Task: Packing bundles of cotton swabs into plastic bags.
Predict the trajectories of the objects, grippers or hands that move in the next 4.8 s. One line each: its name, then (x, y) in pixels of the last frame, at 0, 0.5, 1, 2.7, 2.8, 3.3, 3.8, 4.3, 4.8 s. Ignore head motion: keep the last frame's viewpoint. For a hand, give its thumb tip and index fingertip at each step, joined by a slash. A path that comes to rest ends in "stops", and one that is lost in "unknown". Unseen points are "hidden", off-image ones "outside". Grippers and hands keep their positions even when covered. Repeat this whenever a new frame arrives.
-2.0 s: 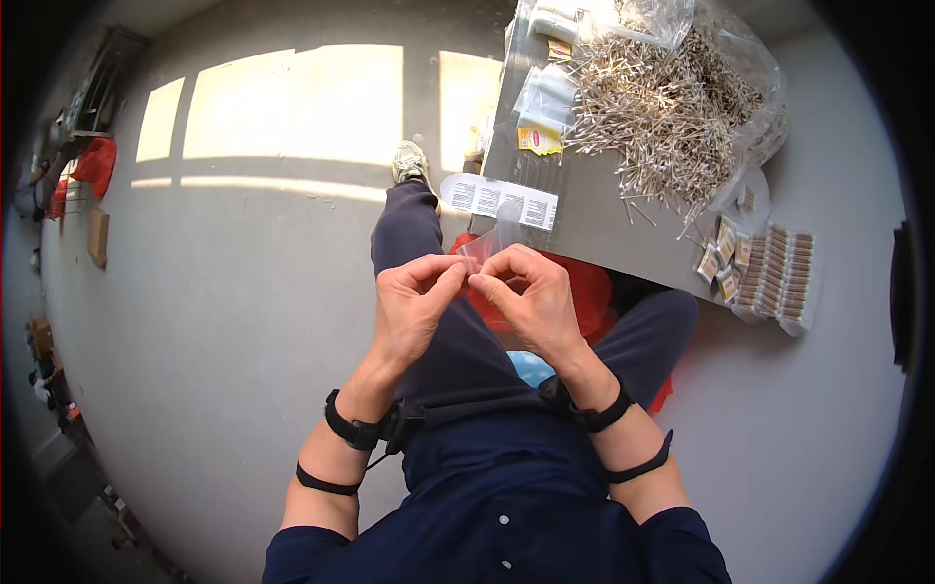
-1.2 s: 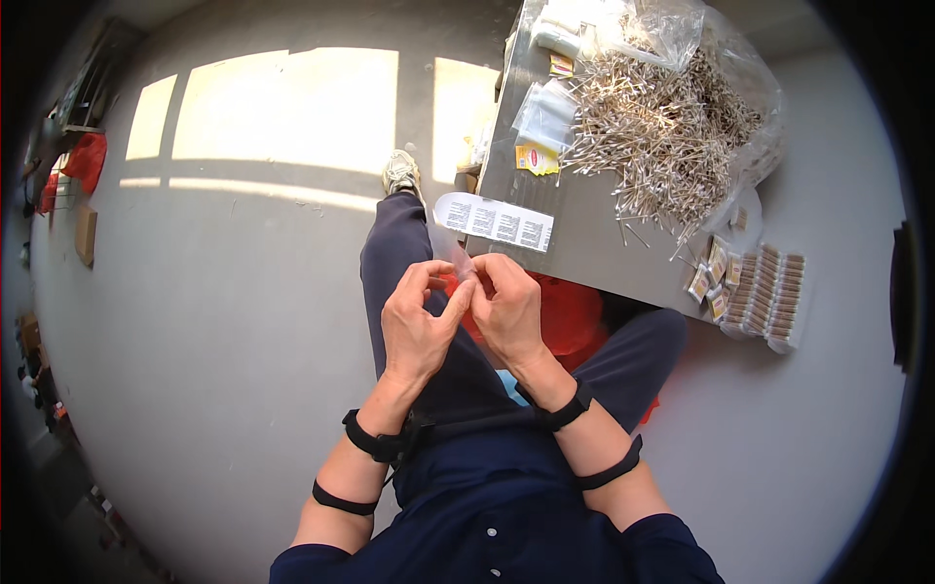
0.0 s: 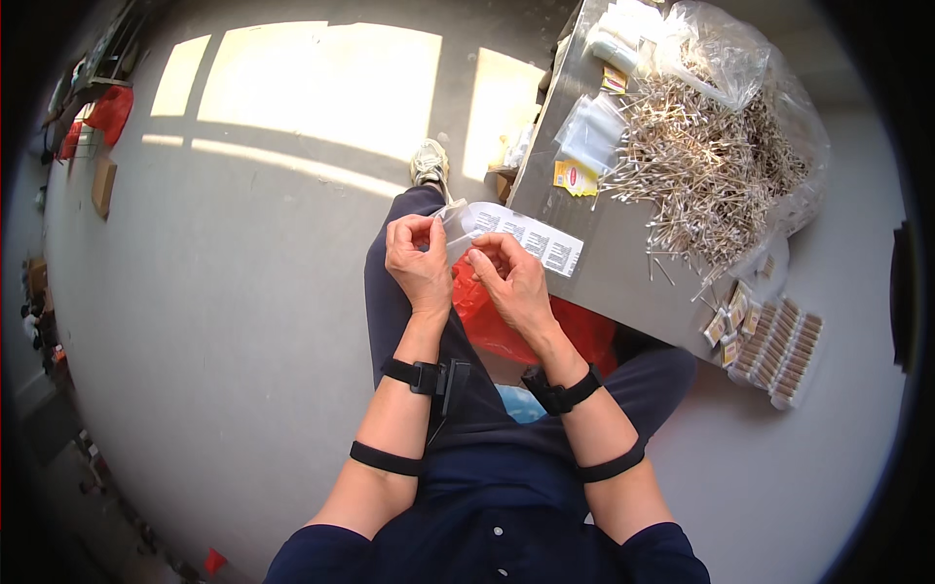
small clear plastic bag: (456, 228) (460, 207) (445, 210) (469, 218) (459, 217) stops
bundle of cotton swabs: hidden hidden hidden hidden hidden hidden (597, 279) (576, 297) (578, 280)
left hand: (437, 219)/(432, 223) (456, 223)/(452, 227) (464, 244)/(434, 237) (469, 238)/(470, 236) (448, 267)/(444, 265) (625, 261)/(634, 255) (591, 290)/(599, 284) (565, 298)/(580, 298) (572, 290)/(584, 286)
right hand: (472, 255)/(474, 249) (511, 252)/(513, 244) (469, 205)/(461, 178) (560, 222)/(567, 219) (592, 259)/(597, 257) (652, 274)/(658, 275) (633, 262)/(641, 258) (601, 265)/(614, 266) (622, 277)/(631, 278)

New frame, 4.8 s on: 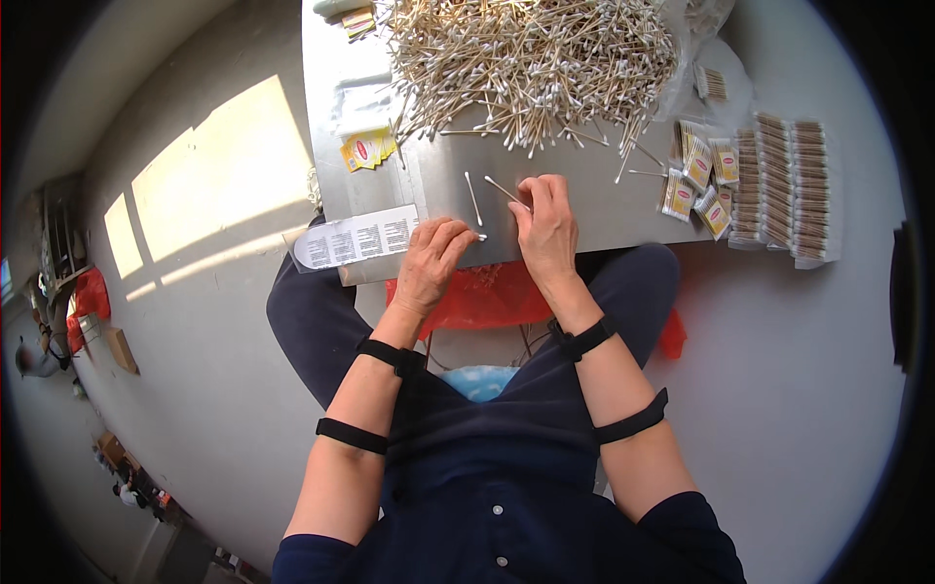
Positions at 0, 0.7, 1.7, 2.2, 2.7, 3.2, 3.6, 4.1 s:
left hand: (464, 248)/(470, 238) (470, 243)/(478, 208) stops
right hand: (509, 204)/(518, 200) (480, 143)/(483, 136) (498, 216)/(505, 208) (501, 194)/(511, 193) (481, 193)/(482, 184) (467, 179)/(474, 174) (489, 180)/(494, 170) (494, 199)/(500, 194)

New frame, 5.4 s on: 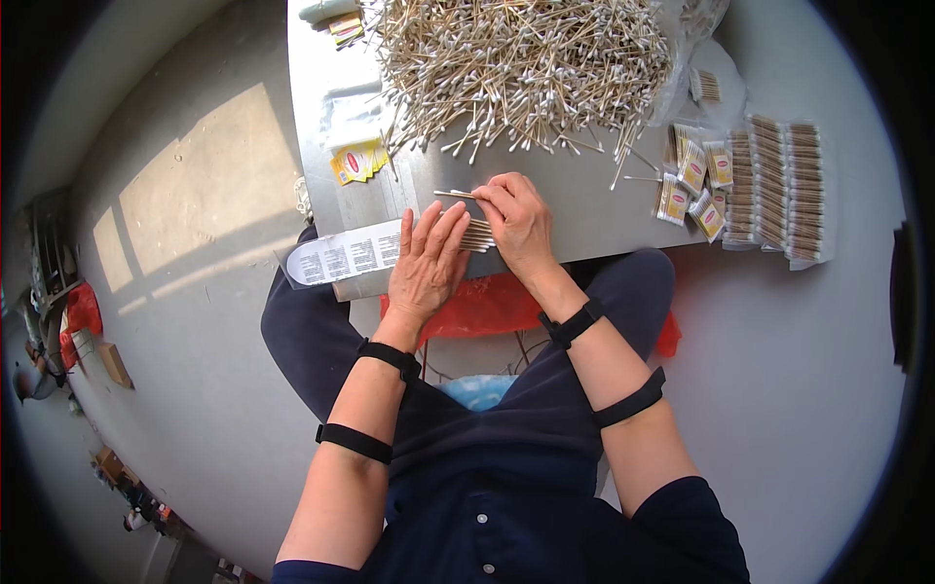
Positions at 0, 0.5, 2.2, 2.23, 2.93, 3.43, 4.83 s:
left hand: (460, 253)/(468, 213) (460, 253)/(469, 213) (464, 253)/(452, 203) (466, 252)/(450, 201) (469, 239)/(430, 186) (427, 209)/(407, 171) (383, 212)/(374, 176)
right hand: (484, 200)/(484, 195) (474, 167)/(495, 164) (475, 202)/(477, 198) (487, 201)/(487, 196) (498, 210)/(491, 180) (493, 204)/(482, 176) (501, 197)/(485, 171)

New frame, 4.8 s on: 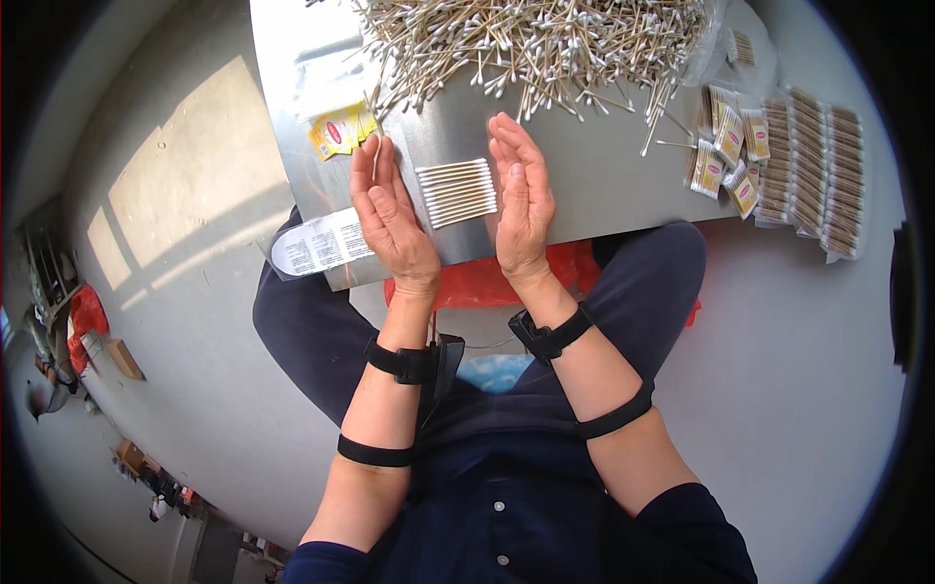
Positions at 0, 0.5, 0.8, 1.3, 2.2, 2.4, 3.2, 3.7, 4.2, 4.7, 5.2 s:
bundle of cotton swabs: (456, 193) (445, 195) (390, 219) (375, 228) (380, 218) (377, 219) (377, 217) (376, 218) (374, 219) (370, 221) (361, 224)
left hand: (373, 187)/(360, 144) (399, 181)/(376, 141) (352, 205)/(326, 173) (326, 219)/(302, 188) (343, 247)/(327, 243) (339, 237)/(326, 241) (379, 250)/(368, 250) (371, 251)/(364, 248) (378, 257)/(361, 232) (337, 251)/(323, 241) (340, 229)/(328, 235)
right hand: (515, 161)/(494, 131) (490, 165)/(469, 137) (428, 189)/(406, 165) (405, 207)/(394, 168) (404, 235)/(378, 191) (400, 235)/(373, 192) (401, 235)/(372, 191) (397, 237)/(370, 191) (389, 236)/(364, 192) (388, 234)/(361, 192) unknown

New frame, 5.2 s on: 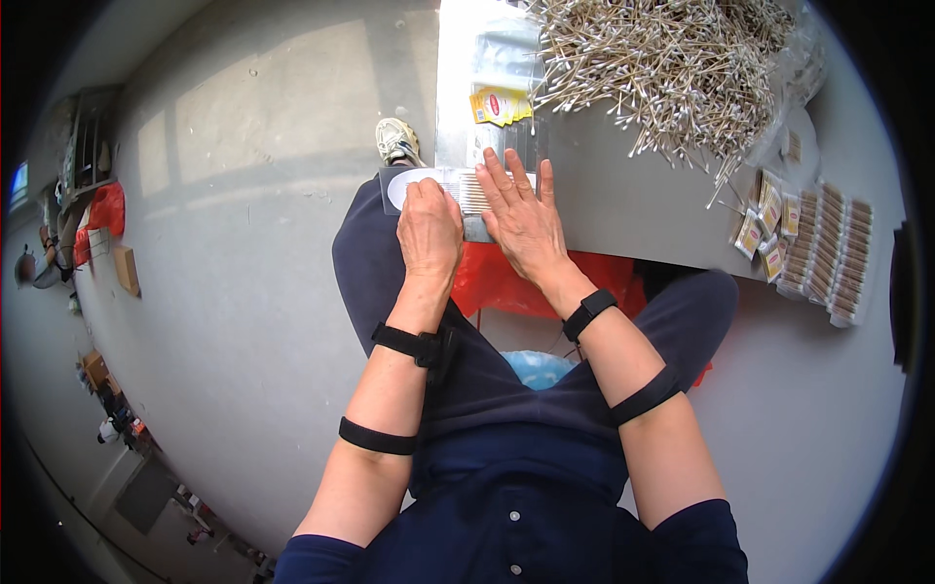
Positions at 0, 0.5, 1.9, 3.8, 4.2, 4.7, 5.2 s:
bundle of cotton swabs: (479, 191) (471, 190) (459, 192) stops
yellow label with red logo: hidden hidden (494, 110) (480, 284) (475, 274) (493, 199) (471, 192)
left hand: (452, 192)/(438, 193) (445, 194)/(437, 201) (427, 246)/(426, 236) (455, 285)/(487, 269) (475, 270)/(478, 264) (395, 218)/(403, 212) (415, 191)/(425, 185)

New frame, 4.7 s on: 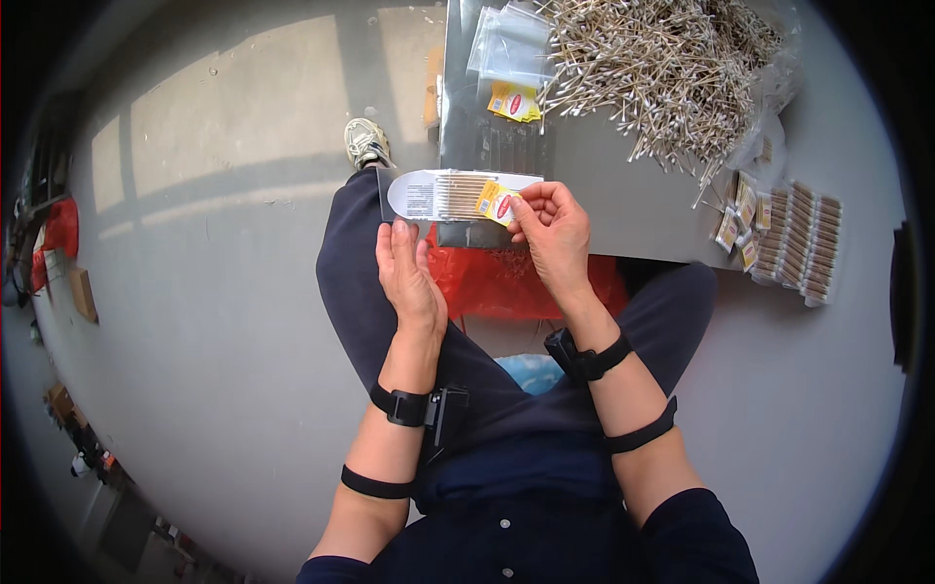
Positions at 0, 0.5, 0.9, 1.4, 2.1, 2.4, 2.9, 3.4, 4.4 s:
yellow label with red logo: (498, 203) (473, 196) (463, 195) stops
left hand: (390, 225)/(392, 217) (409, 194)/(417, 188) (406, 193)/(415, 186) (421, 185)/(420, 167) (415, 183)/(411, 165) (424, 186)/(418, 164) (419, 171)/(428, 169) (422, 170)/(429, 169) (451, 196)/(415, 163)
right hand: (511, 198)/(519, 194) (487, 188)/(494, 184) (488, 184)/(497, 177) (519, 193)/(518, 157) (540, 181)/(537, 143) (518, 180)/(514, 146) (512, 182)/(513, 146) (505, 180)/(501, 143) (521, 190)/(524, 152)

